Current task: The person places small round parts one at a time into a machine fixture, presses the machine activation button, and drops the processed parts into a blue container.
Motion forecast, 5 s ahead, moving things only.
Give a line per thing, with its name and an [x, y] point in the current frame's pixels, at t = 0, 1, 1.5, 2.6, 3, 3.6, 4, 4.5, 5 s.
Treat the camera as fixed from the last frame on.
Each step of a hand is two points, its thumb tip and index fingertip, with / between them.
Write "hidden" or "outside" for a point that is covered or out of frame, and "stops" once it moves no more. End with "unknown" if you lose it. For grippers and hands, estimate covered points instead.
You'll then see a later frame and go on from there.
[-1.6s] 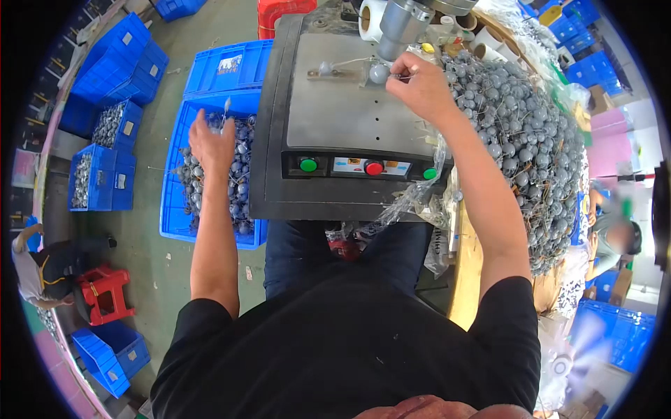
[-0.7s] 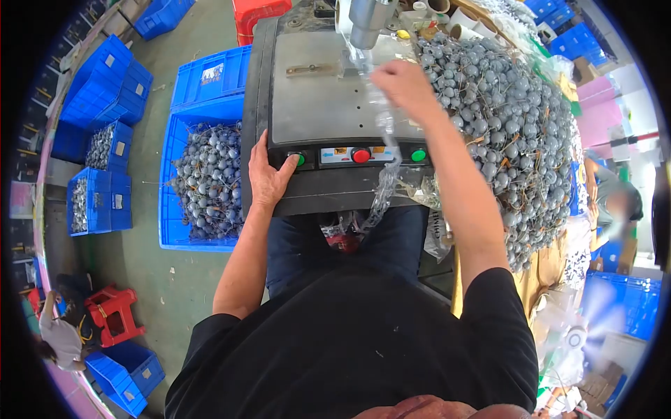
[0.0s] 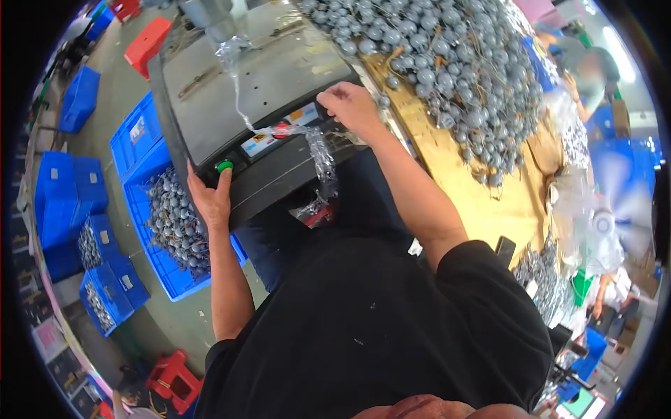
clear plastic film strip: [257, 130] [257, 130] [259, 127] [337, 120] [337, 120] [337, 120] [328, 86] [259, 138] [259, 138]
gray ball part with cord: [230, 51] [230, 51] [230, 51] [205, 67] [138, 195] hidden hidden hidden hidden
gray ball part with cord: hidden [551, 95] [403, 135] [323, 195] [202, 88] [228, 45] [229, 51] stops
left hand: [227, 169]/[190, 159] [228, 168]/[195, 157] [240, 77]/[221, 76] [219, 66]/[192, 65] [142, 182]/[121, 191] [220, 171]/[188, 163] [221, 172]/[189, 164] [223, 172]/[189, 165] [224, 170]/[199, 162]
right hand: [321, 97]/[325, 102] [561, 92]/[550, 87] [404, 130]/[387, 118] [326, 202]/[331, 187] [218, 80]/[222, 72] [241, 45]/[244, 42] [280, 27]/[285, 26] [293, 103]/[298, 103] [415, 97]/[415, 95]

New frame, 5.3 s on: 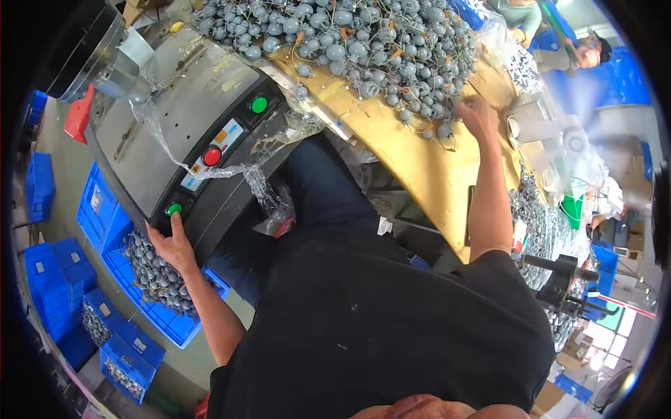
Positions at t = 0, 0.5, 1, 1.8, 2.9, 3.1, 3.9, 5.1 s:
clear plastic film strip: [195, 173] [195, 173] [192, 155] [184, 115] [245, 83] [215, 119] [193, 167] [204, 142]
gray ball part with cord: [144, 107] [144, 107] [143, 100] [141, 89] hidden hidden hidden hidden
gray ball part with cord: hidden [495, 49] [447, 35] [290, 129] [142, 97] [142, 97] [142, 97] hidden
left hand: [174, 213]/[152, 213] [149, 200]/[126, 199] [152, 88]/[155, 96] [152, 86]/[130, 97] [170, 212]/[138, 217] [171, 212]/[139, 216] [177, 210]/[150, 210] [170, 61]/[170, 76]
right hand: [458, 102]/[464, 104] [499, 46]/[492, 43] [445, 7]/[415, 15] [296, 126]/[289, 108] [197, 64]/[202, 52] [150, 111]/[157, 106] [272, 103]/[279, 98] [488, 32]/[481, 26]

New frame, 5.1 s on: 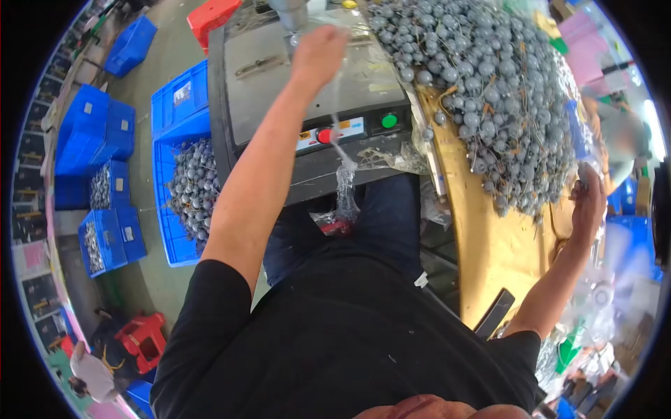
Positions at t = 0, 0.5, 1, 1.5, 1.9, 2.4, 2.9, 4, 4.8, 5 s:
clear plastic film strip: [335, 120] [363, 98] [363, 98] [363, 98] [363, 98] [375, 107] [293, 136] [293, 136] [364, 110] [362, 121]
gray ball part with cord: hidden [305, 38] [218, 94] hidden hidden hidden hidden hidden hidden hidden
gray ball part with cord: [584, 173] [554, 153] [430, 160] [277, 54] [297, 41] stops
left hand: [350, 35]/[339, 45] [313, 49]/[291, 45] [234, 94]/[204, 87] [228, 157]/[200, 144] [255, 160]/[225, 141] [258, 160]/[227, 140] [263, 157]/[234, 142] [277, 106]/[257, 91] [378, 48]/[368, 48] [331, 54]/[317, 48]
right hand: [589, 173]/[585, 165] [561, 141]/[544, 127] [445, 158]/[447, 138] [291, 53]/[293, 42] [307, 44]/[310, 39] [319, 51]/[327, 53] [370, 116]/[375, 119] [539, 144]/[535, 147] [483, 139]/[483, 121] [482, 132]/[486, 116]

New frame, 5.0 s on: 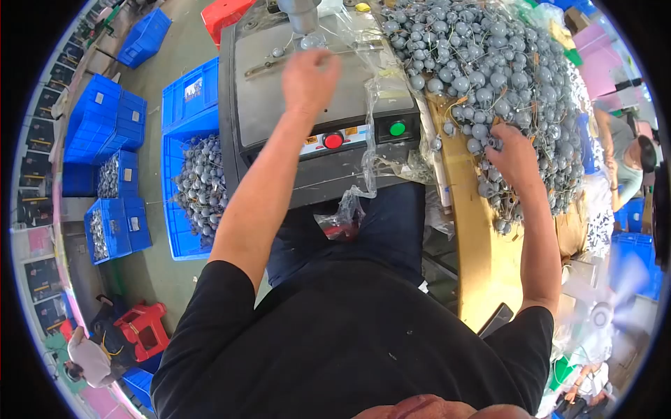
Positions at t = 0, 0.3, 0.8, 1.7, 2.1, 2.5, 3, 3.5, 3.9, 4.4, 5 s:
clear plastic film strip: [370, 126] [370, 126] [370, 126] [370, 126] [370, 126] [370, 126] [370, 126] [370, 126] [370, 126] [370, 126] [382, 107]
gray ball part with cord: [311, 43] [315, 42] [205, 101] hidden hidden hidden hidden hidden hidden hidden hidden
gray ball part with cord: [494, 145] [548, 118] [613, 131] [620, 134] [627, 142] [606, 159] [586, 157] [629, 156] [522, 146] [303, 45] [311, 45]
left hand: [341, 60]/[327, 52] [329, 51]/[302, 36] [222, 97]/[202, 93] [264, 148]/[240, 133] [263, 149]/[241, 134] [263, 150]/[239, 135] [263, 147]/[241, 132] [261, 150]/[238, 135] [269, 160]/[235, 135] [267, 160]/[231, 135] unknown
right hand: [491, 145]/[495, 129] [561, 110]/[553, 113] [625, 131]/[616, 123] [631, 135]/[630, 123] [614, 145]/[619, 130] [611, 156]/[605, 150] [604, 154]/[597, 154] [644, 157]/[635, 163] [545, 130]/[537, 125] [312, 49]/[318, 42] [381, 61]/[385, 58]

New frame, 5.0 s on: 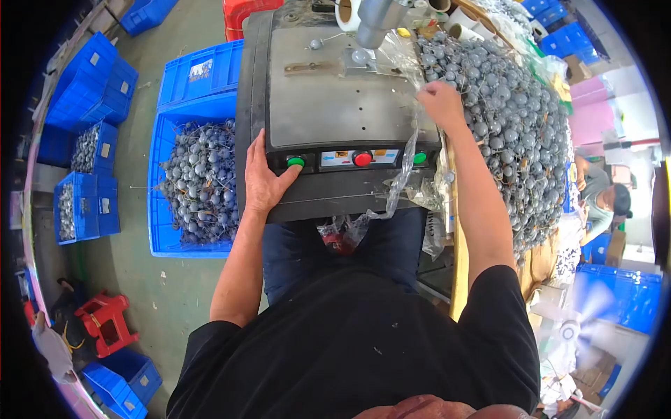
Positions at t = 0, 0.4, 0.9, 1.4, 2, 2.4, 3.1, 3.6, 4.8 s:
clear plastic film strip: [413, 136] [345, 139] [340, 126] [340, 126] [340, 126] [381, 142] [406, 145] [406, 145] [341, 122]
gray ball part with cord: [360, 58] [360, 58] [360, 58] [360, 58] [360, 58] [361, 57] [364, 55] [195, 107] hidden
gray ball part with cord: hidden hidden hidden hidden [596, 196] [593, 201] [571, 180] [374, 84] [361, 58]
right hand: [421, 93]/[424, 90] [354, 107]/[357, 104] [414, 149]/[415, 153] [551, 193]/[562, 195] [596, 195]/[588, 194] [585, 196]/[589, 184] [583, 184]/[577, 179] [396, 94]/[398, 81] [338, 122]/[344, 128]

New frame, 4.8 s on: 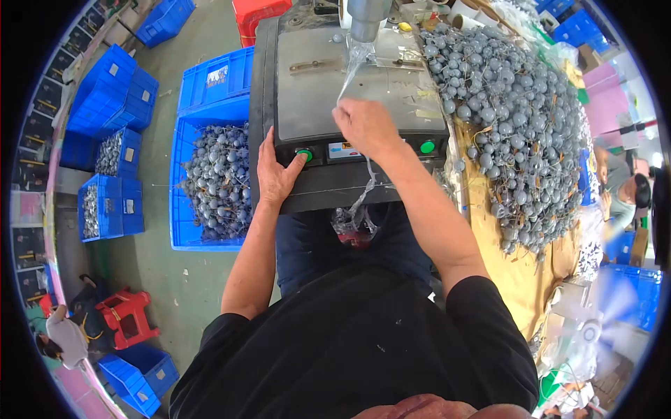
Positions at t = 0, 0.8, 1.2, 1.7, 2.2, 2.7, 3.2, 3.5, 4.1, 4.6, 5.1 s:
clear plastic film strip: [344, 113] [343, 125] [343, 125] [343, 125] [343, 125] [406, 125] [416, 115] stops
gray ball part with cord: [361, 51] [361, 51] [361, 51] [361, 51] [361, 51] [361, 51] [364, 52] [365, 52] [347, 47] [229, 131] hidden
gray ball part with cord: hidden hidden hidden [590, 214] [562, 215] [608, 207] [538, 203] [462, 172] [383, 166] [368, 51] [359, 53]
left hand: [304, 155]/[272, 128] [306, 155]/[276, 130] [308, 155]/[278, 131] [309, 154]/[284, 129] [329, 107]/[303, 83] [439, 60]/[425, 62] [376, 60]/[351, 45] [375, 62]/[352, 44] [359, 54]/[336, 40] [238, 130]/[215, 118] [303, 153]/[270, 129]
right hand: [337, 112]/[344, 117] [493, 169]/[494, 166] [548, 217]/[557, 220] [604, 216]/[604, 217] [567, 212]/[564, 221] [606, 199]/[602, 188] [550, 201]/[551, 183] [476, 167]/[479, 156] [396, 155]/[399, 147] [373, 57]/[376, 52] [417, 76]/[424, 72]

